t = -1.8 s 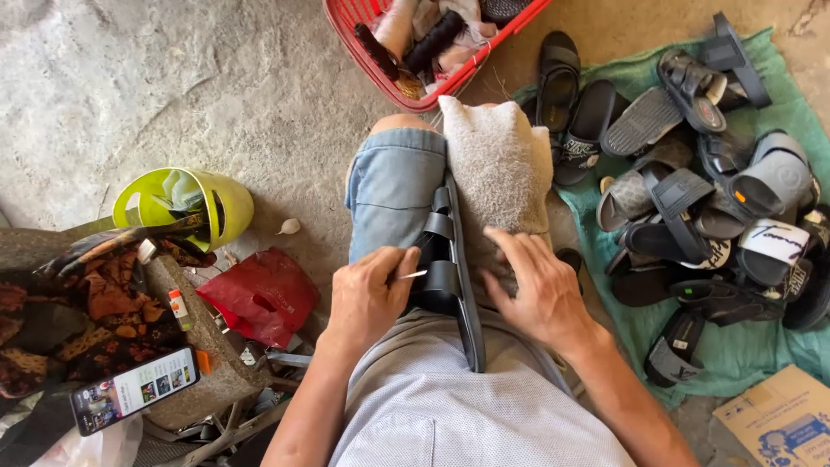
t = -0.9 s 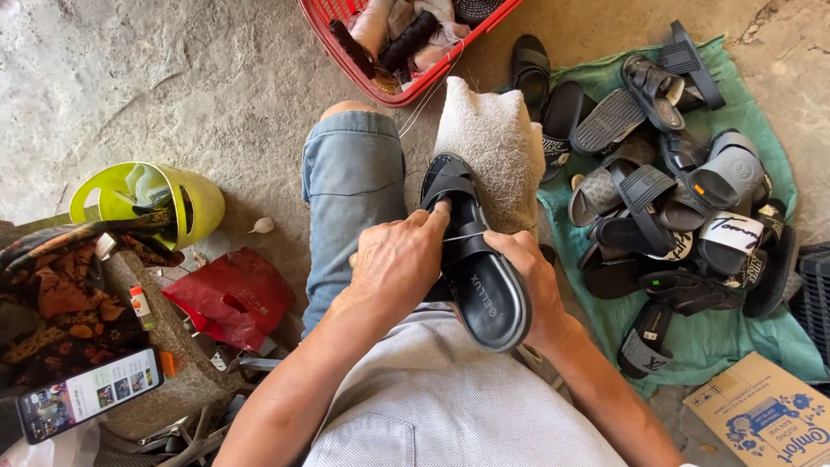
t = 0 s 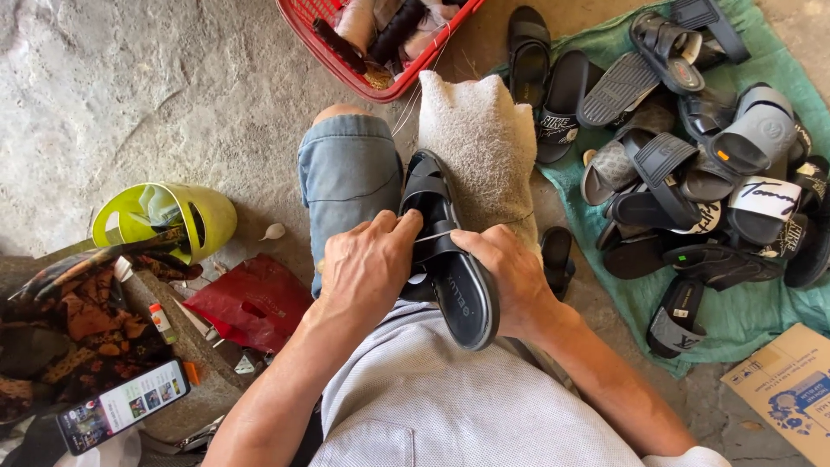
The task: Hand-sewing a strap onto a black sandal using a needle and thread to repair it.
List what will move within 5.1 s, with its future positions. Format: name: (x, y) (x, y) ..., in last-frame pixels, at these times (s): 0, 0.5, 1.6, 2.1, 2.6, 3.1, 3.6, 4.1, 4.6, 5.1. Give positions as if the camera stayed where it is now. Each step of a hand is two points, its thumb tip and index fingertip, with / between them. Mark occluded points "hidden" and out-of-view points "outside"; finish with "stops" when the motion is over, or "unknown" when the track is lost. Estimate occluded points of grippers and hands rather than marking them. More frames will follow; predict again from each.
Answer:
black cross-strap sandal: (449, 249) (454, 246) (453, 222) (411, 221) (411, 221) (441, 214) (462, 215) (458, 219) (536, 209) (484, 216)
wooden-handled sewing awl: (418, 240) (429, 227) hidden hidden (376, 204) (408, 229) (445, 235) (438, 235) (391, 206) (376, 193)
thin black thread: hidden hidden hidden (301, 217) (520, 230) (501, 213) (484, 169) (468, 130) (469, 121) (470, 110)
left hand: (405, 231)/(413, 223) (414, 217)/(427, 202) (82, 384)/(81, 399) unknown
right hand: (447, 281)/(454, 227) (445, 285)/(456, 224) (462, 264)/(462, 198) (544, 164)/(563, 186) (577, 273)/(552, 249) (499, 304)/(506, 200) (524, 289)/(534, 250) (518, 231)/(519, 189) (535, 206)/(541, 195) (486, 278)/(526, 195)

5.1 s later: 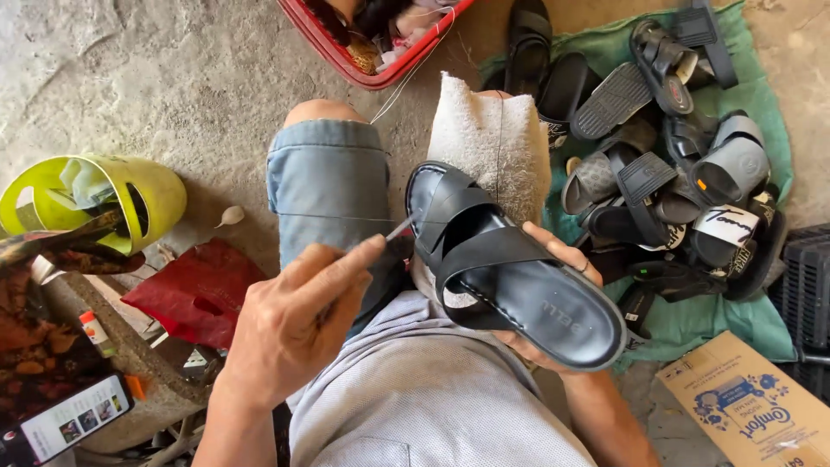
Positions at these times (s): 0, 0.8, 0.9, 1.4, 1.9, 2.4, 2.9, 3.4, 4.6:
black cross-strap sandal: (506, 266) (503, 268) (503, 267) (504, 267) (503, 263) (435, 271) (471, 262) (423, 284) (411, 338)
wooden-handled sewing awl: (389, 235) (449, 234) (449, 233) (450, 230) (450, 229) (376, 235) (377, 221) (366, 222) (320, 273)
thin black thread: (501, 143) (505, 143) (505, 144) (504, 143) (504, 141) (498, 159) (492, 178) hidden (550, 217)
left hand: (360, 279)/(377, 242) (424, 273)/(451, 235) (424, 272)/(450, 234) (420, 270)/(451, 231) (424, 266)/(448, 230) (359, 260)/(392, 227) (373, 235)/(400, 218) (365, 235)/(380, 220) (535, 245)/(544, 199)
right hand: (503, 334)/(555, 249) (501, 334)/(546, 264) (505, 333)/(548, 264) (516, 334)/(550, 261) (504, 324)/(543, 254) (422, 341)/(435, 269) (464, 319)/(463, 254) (579, 304)/(563, 216) (559, 228)/(552, 208)

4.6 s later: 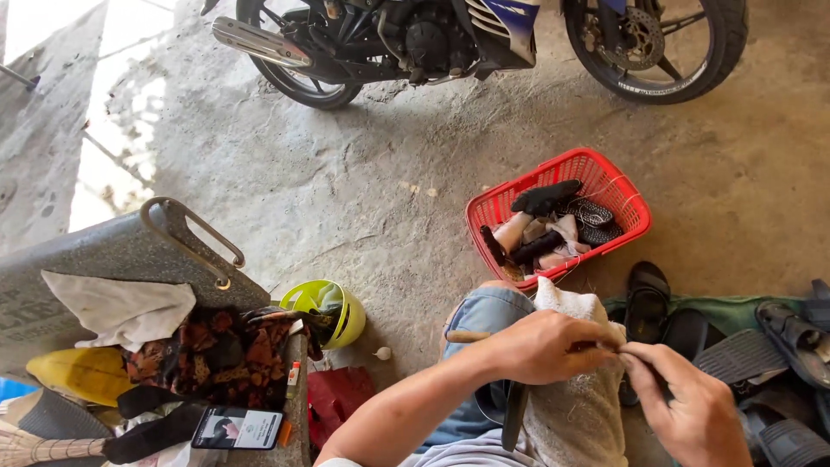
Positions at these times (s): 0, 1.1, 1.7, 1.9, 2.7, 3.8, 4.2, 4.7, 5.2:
black cross-strap sandal: (511, 405) (506, 387) (502, 398) (505, 397) (507, 405) (539, 404) (536, 401) (545, 390) (515, 380)
wooden-handled sewing awl: (469, 337) hidden hidden hidden hidden (526, 346) (525, 344) hidden hidden
thin black thread: (620, 350) (609, 352) (612, 359) (599, 349) hidden hidden (556, 354) (563, 356) (580, 372)
left hand: (602, 353)/(614, 335) (525, 315)/(519, 322) (545, 329)/(539, 331) (537, 324)/(529, 329) (543, 336)/(539, 340) (527, 355)/(529, 335) (526, 354)/(529, 332) (523, 341)/(521, 336) (506, 351)/(475, 326)
right hand: (631, 368)/(626, 352) (705, 385)/(705, 367) (699, 387)/(679, 375) (680, 394)/(681, 375) (640, 378)/(630, 377) unknown

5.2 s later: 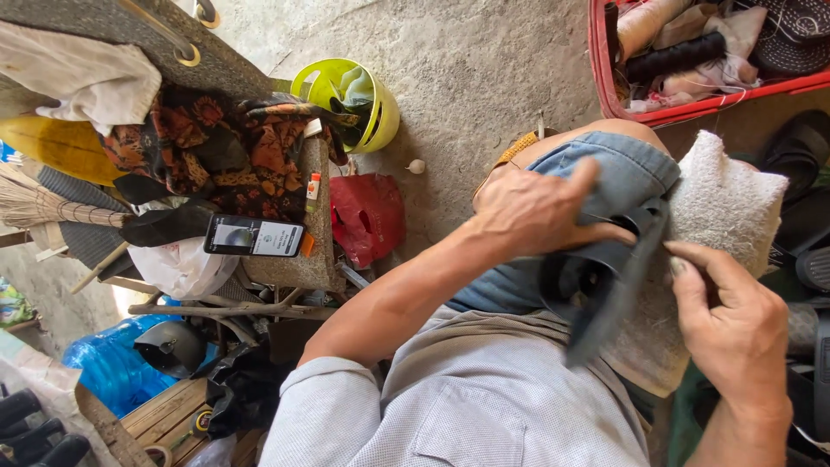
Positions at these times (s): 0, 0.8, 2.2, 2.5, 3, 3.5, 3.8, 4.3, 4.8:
black cross-strap sandal: (616, 275) (608, 286) (674, 310) (677, 303) (628, 279) (628, 279) (628, 279) (628, 279) (662, 296)
wooden-handled sewing awl: hidden (534, 215) (580, 273) (608, 279) (424, 200) (392, 157) (547, 217) (579, 252) (620, 317)
thin black thread: (722, 290) (782, 366) hidden hidden hidden hidden hidden (529, 196) hidden
left hand: (626, 244)/(576, 186) (548, 222)/(535, 223) (573, 271)/(600, 251) (585, 276)/(599, 273) (431, 208)/(414, 209) (379, 167)/(378, 151) (550, 216)/(563, 183) (587, 237)/(583, 235) (630, 304)/(651, 270)
right hand: (682, 268)/(675, 246) (806, 399)/(783, 409) (748, 396)/(724, 420) (765, 397)/(744, 380) (729, 327)/(757, 295) (795, 371)/(813, 363) (721, 295)/(763, 270) (811, 369)/(761, 404) (712, 411)/(700, 317)

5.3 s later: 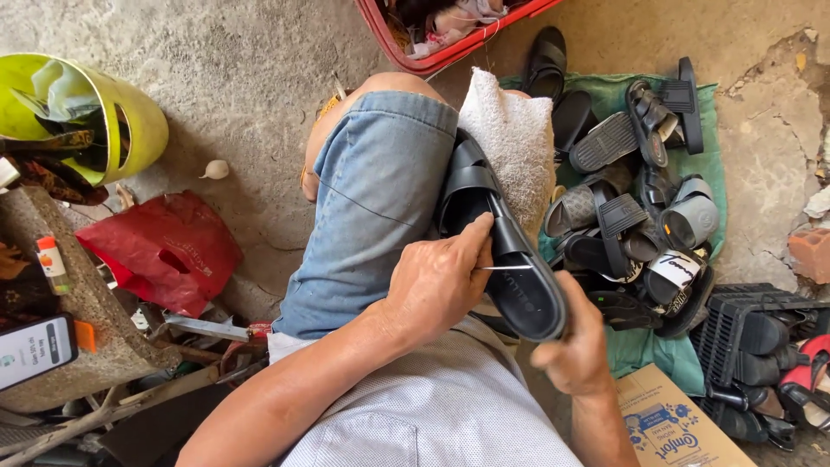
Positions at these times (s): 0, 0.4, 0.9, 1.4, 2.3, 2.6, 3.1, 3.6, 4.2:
black cross-strap sandal: (501, 239) (540, 256) (537, 269) (534, 273) (463, 277) (463, 277) (473, 272) (460, 268) (483, 269)
wooden-handled sewing awl: (485, 269) (462, 237) (508, 243) (511, 230) (454, 224) (448, 212) (456, 204) (448, 200) hidden
thin black thread: hidden hidden (383, 212) (383, 212) (511, 259) (544, 272) (534, 277) (528, 272) (575, 287)
left hand: (478, 256)/(485, 231) (441, 245)/(463, 186) (468, 273)/(500, 242) (473, 258)/(505, 230) (423, 242)/(463, 218) (442, 220)/(478, 210) (458, 225)/(487, 208) (453, 219)/(478, 204) (536, 206)/(558, 181)
right hand: (540, 357)/(523, 292) (578, 298)/(594, 238) (570, 315)/(582, 266) (566, 319)/(583, 275) (480, 316)/(496, 258) (487, 319)/(519, 258) (510, 303)/(538, 253) (473, 318)/(529, 258) (686, 251)/(668, 206)

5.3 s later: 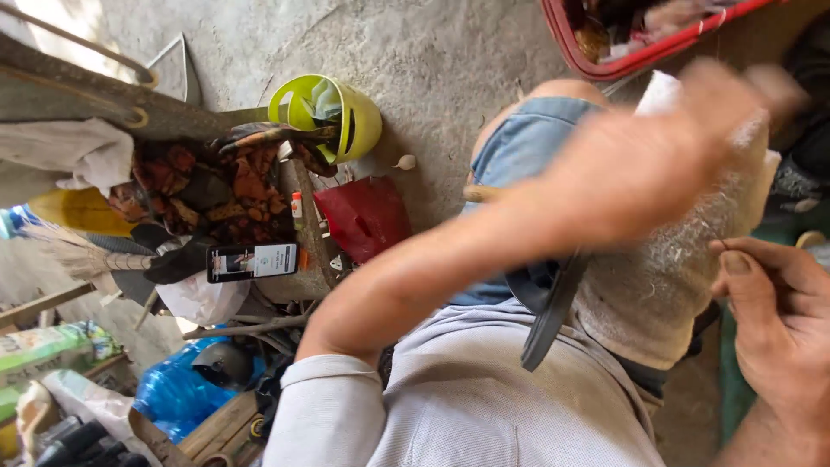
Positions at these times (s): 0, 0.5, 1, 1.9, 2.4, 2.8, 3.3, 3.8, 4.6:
black cross-strap sandal: (550, 296) (550, 296) (550, 296) (550, 296) (574, 269) (562, 254) (570, 256) (578, 239) (592, 253)
wooden-handled sewing awl: (484, 193) (484, 193) (484, 193) hidden hidden hidden hidden hidden (441, 193)
thin black thread: (687, 246) (674, 152) (685, 171) (716, 226) (685, 238) (719, 215) (619, 221) (633, 202) hidden
left hand: (717, 145)/(776, 83) (814, 296)/(782, 263) (727, 98)/(712, 109) (740, 209)/(706, 209) (682, 206)/(673, 214) (567, 210)/(556, 198) (583, 206)/(553, 202) (601, 198)/(564, 181) (466, 207)/(417, 205)
right hand: (737, 254)/(723, 245) (828, 280)/outside outside (726, 260)/(723, 232) (751, 287)/(730, 283) (769, 223)/(758, 215) (632, 243)/(632, 199) (667, 224)/(640, 205) (658, 260)/(634, 237)

